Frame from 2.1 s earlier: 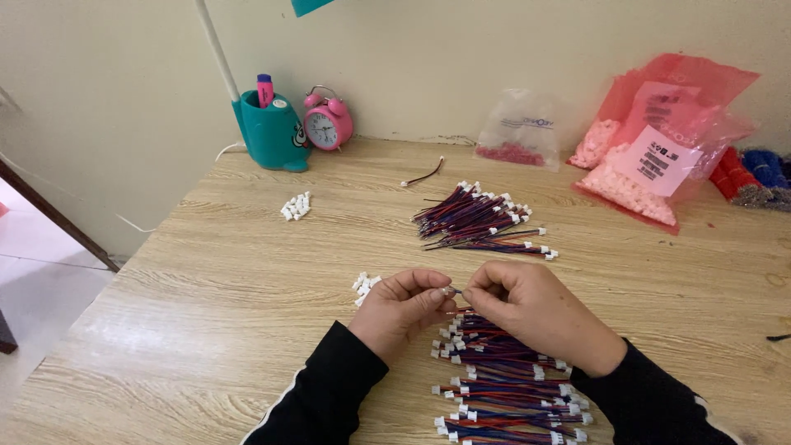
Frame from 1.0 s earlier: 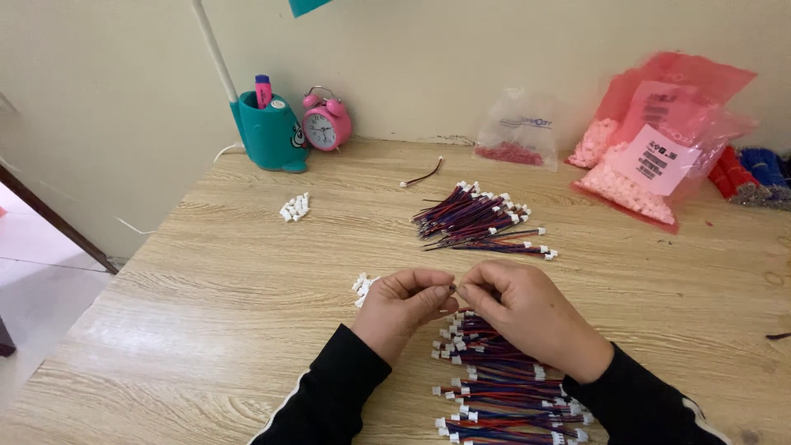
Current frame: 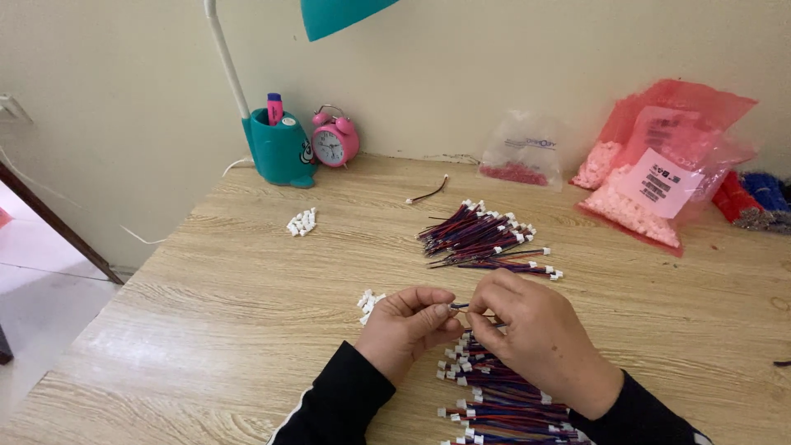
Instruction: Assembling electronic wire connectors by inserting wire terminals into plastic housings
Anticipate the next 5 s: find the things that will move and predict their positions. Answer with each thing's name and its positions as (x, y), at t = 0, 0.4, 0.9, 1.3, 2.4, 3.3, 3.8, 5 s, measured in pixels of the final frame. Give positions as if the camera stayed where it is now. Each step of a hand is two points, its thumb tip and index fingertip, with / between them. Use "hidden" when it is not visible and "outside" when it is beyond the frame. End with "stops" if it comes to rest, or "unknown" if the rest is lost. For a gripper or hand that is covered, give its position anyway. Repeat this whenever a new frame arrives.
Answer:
three-wire cable with white plug: (467, 308) (466, 308) (466, 307) (459, 305) (510, 319) (500, 319) stops
small white connector housing: (449, 307) (449, 308) (448, 308) (449, 306) (476, 331) hidden hidden hidden
left hand: (446, 311)/(448, 299) (446, 311)/(448, 301) (444, 311)/(445, 303) (445, 310)/(444, 300) (468, 330)/(471, 331) (480, 296)/(486, 284) (470, 298)/(477, 282) (464, 289)/(471, 277)
right hand: (470, 313)/(478, 316) (470, 311)/(478, 315) (468, 310)/(477, 315) (458, 308)/(465, 313) (541, 264)/(537, 249) (502, 258)/(500, 250) (510, 249)/(503, 237) (539, 249)/(533, 243)

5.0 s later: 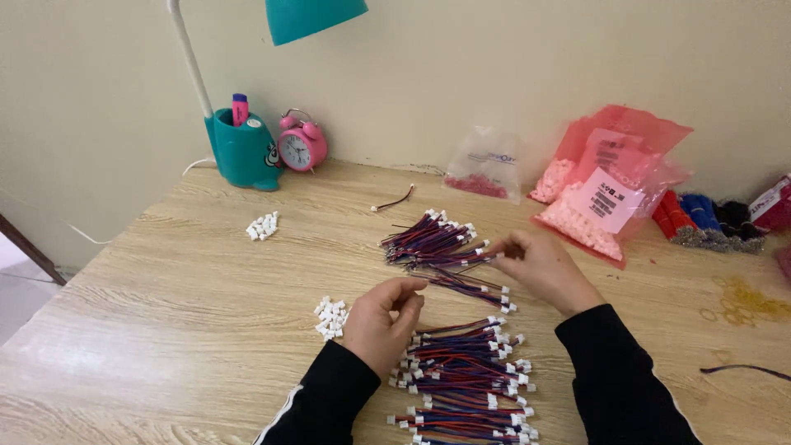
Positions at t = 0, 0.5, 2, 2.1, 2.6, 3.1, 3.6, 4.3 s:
three-wire cable with white plug: (470, 258) (441, 255) (427, 280) (429, 277) (425, 280) (421, 277) (422, 282) (420, 285)
left hand: (417, 299)/(425, 287) (421, 289)/(408, 250) (416, 282)/(420, 275) (399, 272)/(407, 267) (411, 280)/(414, 277) (404, 280)/(408, 276) (408, 280)/(414, 279) (410, 285)/(413, 284)
right hand: (493, 261)/(488, 255) (454, 257)/(453, 252) (432, 281)/(430, 288) (438, 275)/(434, 283) (434, 277)/(432, 284) (427, 274)/(419, 268) (428, 282)/(426, 286) (425, 288)/(426, 293)

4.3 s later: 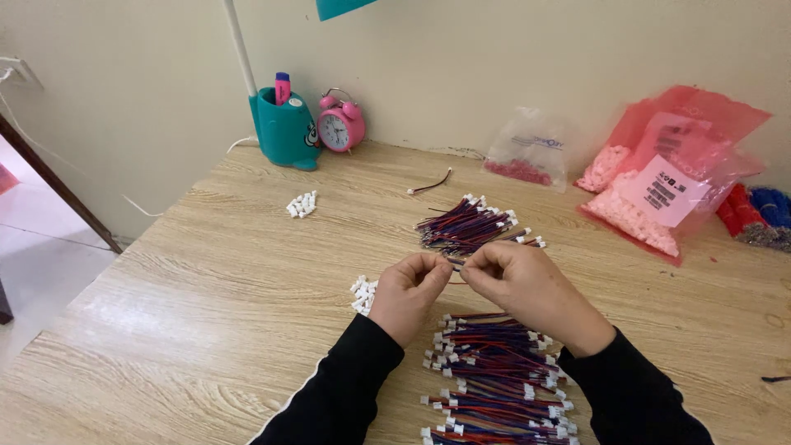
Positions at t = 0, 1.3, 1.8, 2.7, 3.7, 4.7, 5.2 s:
small white connector housing: hidden (441, 262) (454, 273) (450, 271) stops
left hand: (448, 269)/(451, 268) (442, 276)/(444, 266) (447, 281)/(451, 271) (449, 274)/(451, 271) (435, 266)/(443, 261) (439, 272)/(437, 256) (435, 270)/(440, 255)

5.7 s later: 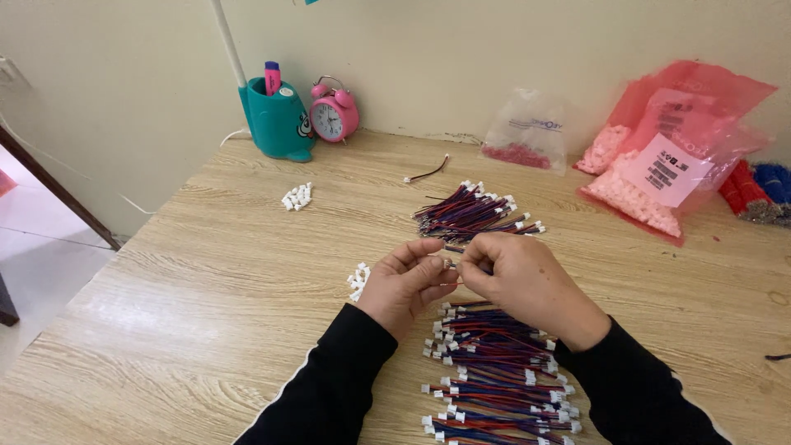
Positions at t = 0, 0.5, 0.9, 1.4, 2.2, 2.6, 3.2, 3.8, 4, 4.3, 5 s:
three-wire cable with white plug: (459, 265) (451, 264) (451, 262) (450, 255) (450, 257) (450, 257) (493, 302) stops
small white connector housing: (447, 263) (442, 263) (443, 261) (432, 253) (435, 254) (439, 255) hidden hidden hidden hidden hidden
three-wire cable with white plug: hidden hidden hidden hidden hidden hidden hidden (503, 222) (496, 225) (497, 235) (479, 251)
left hand: (440, 261)/(439, 245) (438, 260)/(437, 242) (439, 260)/(437, 246) (427, 254)/(425, 236) (432, 256)/(431, 240) (435, 259)/(436, 248) (463, 290)/(468, 285) (441, 255)/(441, 232) (448, 259)/(437, 224) (461, 272)/(450, 228) (453, 261)/(460, 262)
right hand: (462, 268)/(470, 273) (455, 268)/(455, 274) (453, 265)/(455, 270) (447, 257)/(442, 256) (455, 260)/(460, 268) (450, 261)/(454, 270) (530, 264)/(543, 263) (536, 225)/(542, 212) (517, 221)/(521, 219) (525, 220)/(523, 215) (474, 255)/(477, 252)

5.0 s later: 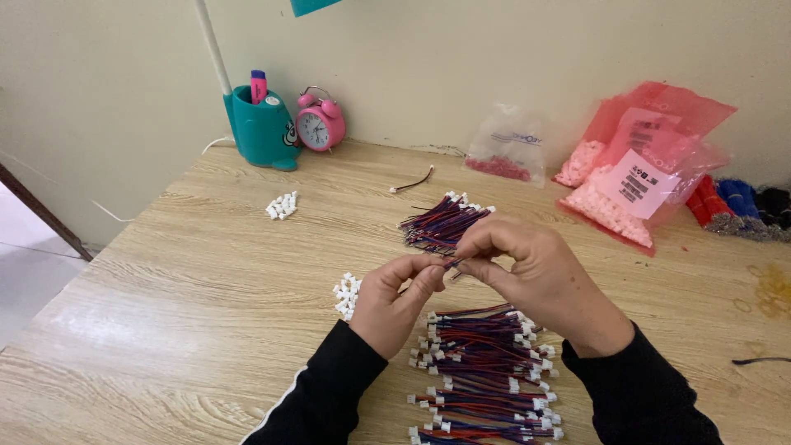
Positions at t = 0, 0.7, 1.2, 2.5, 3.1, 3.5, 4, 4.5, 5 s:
three-wire cable with white plug: (463, 261) (470, 246) (462, 254) (450, 282) (444, 264) (438, 262) stops
left hand: (438, 270)/(444, 271) (422, 264)/(425, 266) (424, 271)/(428, 272) (434, 286)/(439, 284) (438, 267)/(436, 263) (429, 261)/(431, 263) (423, 257)/(426, 260) (415, 254)/(420, 259) (418, 255)/(422, 251)
right hand: (458, 264)/(462, 261) (503, 249)/(500, 228) (499, 246)/(486, 236) (452, 282)/(452, 283) (446, 264)/(446, 276) (440, 257)/(435, 273) (436, 265)/(439, 278) (436, 257)/(437, 273) (441, 255)/(438, 265)

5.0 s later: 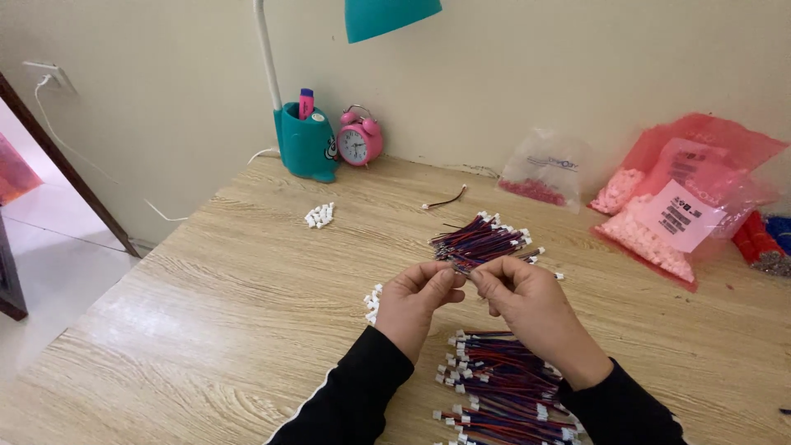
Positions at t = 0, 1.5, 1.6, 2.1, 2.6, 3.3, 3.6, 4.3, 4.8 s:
right hand: (474, 273)/(471, 283) (478, 283)/(474, 287) (477, 284)/(474, 288) (475, 285)/(471, 290) (474, 285)/(473, 287) (475, 282)/(472, 285) (474, 283)/(472, 288) (475, 284)/(471, 285) (475, 291)/(471, 290)

